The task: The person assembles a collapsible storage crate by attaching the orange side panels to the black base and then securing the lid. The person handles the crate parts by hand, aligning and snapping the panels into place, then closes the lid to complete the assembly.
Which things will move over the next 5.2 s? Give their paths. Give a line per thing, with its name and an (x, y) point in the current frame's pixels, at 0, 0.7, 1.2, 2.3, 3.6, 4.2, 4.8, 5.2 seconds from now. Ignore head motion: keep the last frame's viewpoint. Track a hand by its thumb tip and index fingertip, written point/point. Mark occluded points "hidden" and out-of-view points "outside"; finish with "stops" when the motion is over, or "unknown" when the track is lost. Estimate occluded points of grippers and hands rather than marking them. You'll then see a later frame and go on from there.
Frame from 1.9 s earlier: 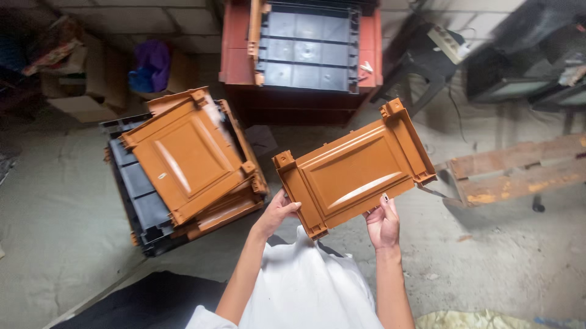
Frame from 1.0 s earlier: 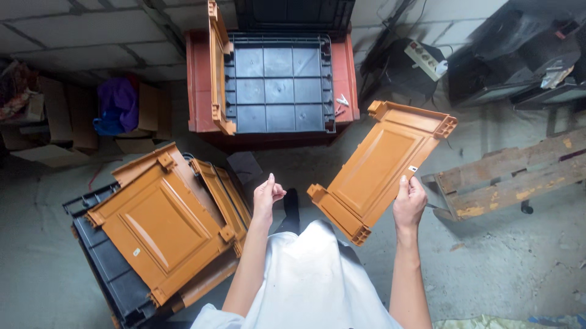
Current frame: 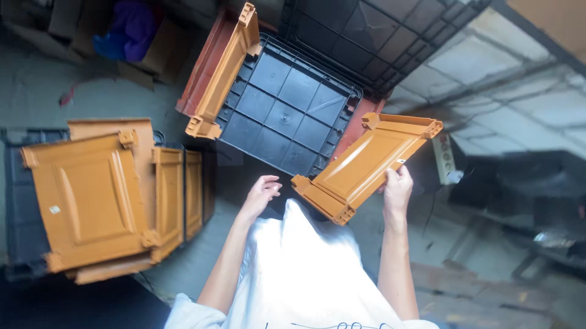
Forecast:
orange side panel: (366, 166) (356, 128) (353, 127) (350, 128) (348, 130) (345, 127) (349, 131) (350, 130)
left hand: (276, 187)/(278, 178) (335, 187)/(321, 170) (334, 187)/(320, 174) (301, 198)/(290, 189) (324, 188)/(316, 175) (322, 186)/(314, 175) (324, 187)/(315, 175) (327, 188)/(318, 177)
right hand: (388, 167)/(384, 165) (368, 133)/(369, 124) (362, 131)/(362, 121) (356, 131)/(358, 121) (355, 133)/(351, 127) (348, 135)/(354, 133) (351, 160)/(343, 155) (345, 159)/(342, 154)

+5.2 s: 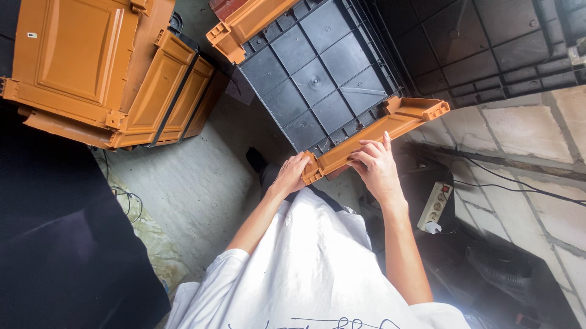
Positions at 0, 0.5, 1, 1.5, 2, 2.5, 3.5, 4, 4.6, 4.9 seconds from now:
orange side panel: (374, 139) (377, 140) (380, 160) (377, 165) (378, 163) (377, 166) (375, 157) stops
black crate base: (316, 80) (316, 80) (316, 80) (316, 80) (356, 91) (350, 92) (345, 92) (346, 88) stops
orange side panel: (247, 23) (247, 23) (247, 23) (247, 23) (327, 8) (324, 11) (320, 13) (320, 10) (324, 9) (318, 6)
left hand: (312, 179)/(310, 164) (310, 180)/(311, 162) (304, 175)/(314, 164) (302, 156)/(314, 150) (314, 157)/(309, 155) (308, 162)/(299, 159) (314, 171)/(306, 163) (314, 169)/(305, 162) (314, 169)/(309, 166) (309, 142)/(302, 146)
right hand: (351, 164)/(351, 157) (357, 170)/(359, 162) (372, 184)/(379, 160) (367, 185)/(379, 177) (370, 189)/(369, 187) (368, 187)/(367, 187) (362, 174)/(359, 176) (366, 172)/(361, 173) (305, 176)/(318, 175) (321, 167)/(322, 169)

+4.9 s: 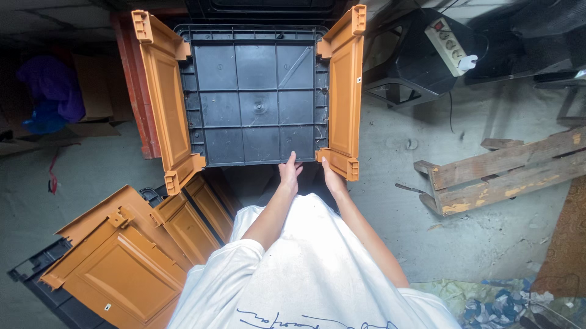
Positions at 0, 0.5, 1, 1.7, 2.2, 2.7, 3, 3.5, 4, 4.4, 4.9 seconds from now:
orange side panel: (168, 101) (166, 101) (164, 102) (167, 103) (169, 104) (172, 107) (172, 107) (183, 107) stops
left hand: (294, 149)/(295, 153) (291, 154)/(295, 153) (290, 154)/(291, 154) (290, 157)/(291, 158) (272, 155)/(277, 156) (233, 160)/(234, 163) (224, 170)/(220, 169) (201, 165)/(212, 160) (201, 165)/(212, 162) (200, 165)/(214, 161) (176, 192)/(186, 184)
right hand: (323, 155)/(326, 150) (323, 152)/(330, 150) (324, 153)/(329, 152) (318, 149)/(316, 148) (326, 146)/(313, 145) (326, 143)/(316, 142) (326, 143)/(315, 143) (335, 149)/(311, 149) (333, 144)/(310, 142) (327, 144)/(308, 144) (351, 172)/(344, 170)

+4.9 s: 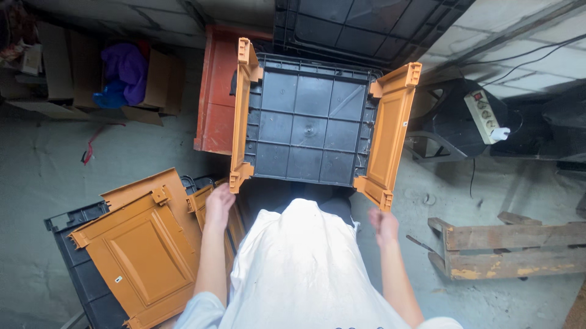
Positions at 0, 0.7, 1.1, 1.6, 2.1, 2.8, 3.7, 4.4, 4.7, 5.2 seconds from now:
orange side panel: (390, 133) (392, 130) (391, 131) (392, 131) (390, 130) (391, 118) (390, 113) (374, 129) (371, 133) (371, 139)
black crate base: (309, 124) (312, 123) (312, 124) (315, 127) (315, 125) (301, 115) (298, 113) (283, 121) stops
orange side panel: (244, 111) (248, 102) (246, 106) (248, 103) (245, 116) (232, 106) (219, 116) (196, 131) stops
left hand: (221, 182)/(228, 178) (243, 117)/(242, 109) (244, 116)/(243, 108) (254, 122)/(241, 103) (344, 176)/(342, 168) (342, 174)/(326, 180) (353, 172)/(343, 173) (328, 189)/(320, 191) stops
right hand: (381, 202)/(373, 199) (400, 128)/(401, 124) (401, 127)/(403, 123) (397, 157)/(396, 153) (398, 154)/(395, 152) (386, 166)/(374, 159) (389, 154)/(383, 139) (378, 156)/(371, 143) (373, 156)/(380, 123) (372, 161)/(383, 126)

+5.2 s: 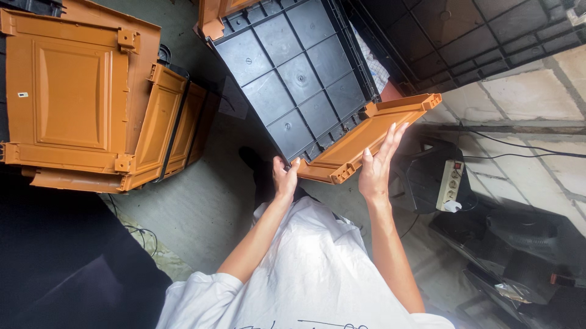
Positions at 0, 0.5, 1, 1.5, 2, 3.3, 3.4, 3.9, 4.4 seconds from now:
orange side panel: (368, 138) (368, 135) (375, 127) (375, 128) (378, 138) (408, 152) (402, 161) (384, 173) (390, 165)
black crate base: (299, 79) (300, 82) (303, 80) (308, 81) (315, 84) (395, 45) (394, 54) (374, 78) (382, 65)
orange side panel: (220, 15) (229, 14) (243, 17) outside (271, 1) outside outside (268, 38) (282, 24)
left hand: (298, 159)/(289, 159) (300, 160)/(292, 160) (299, 158)/(298, 158) (239, 54)/(232, 38) (260, 20)/(252, 4) (263, 18)/(263, 15) (261, 31)/(261, 27) (258, 64)/(257, 61) (270, 60)/(269, 62)
right hand: (365, 147)/(396, 122) (365, 143)/(404, 127) (373, 137)/(379, 122) (385, 129)/(387, 126) (393, 126)/(388, 134) (395, 161)/(392, 160) (386, 167)/(382, 167) (366, 171)/(367, 173) (366, 168)/(359, 167)

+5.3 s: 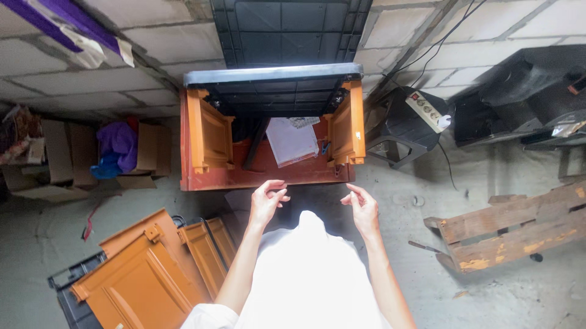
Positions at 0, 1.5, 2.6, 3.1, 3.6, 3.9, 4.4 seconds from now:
wide orange side panel: (142, 288) (142, 288) (140, 282) (187, 250) (229, 264) (223, 270) (191, 272)
narrow curved orange panel: (172, 239) (172, 239) (172, 239) (136, 268) (142, 270) (132, 268) outside
left hand: (283, 190)/(283, 182) outside outside (126, 325)/(119, 323) (139, 311)/(127, 314) (118, 313)/(116, 314) outside
right hand: (351, 195)/(347, 186) outside (162, 274)/(168, 273) (205, 282)/(200, 282) (248, 297)/(242, 298) (242, 298)/(237, 304) (204, 285)/(206, 287)

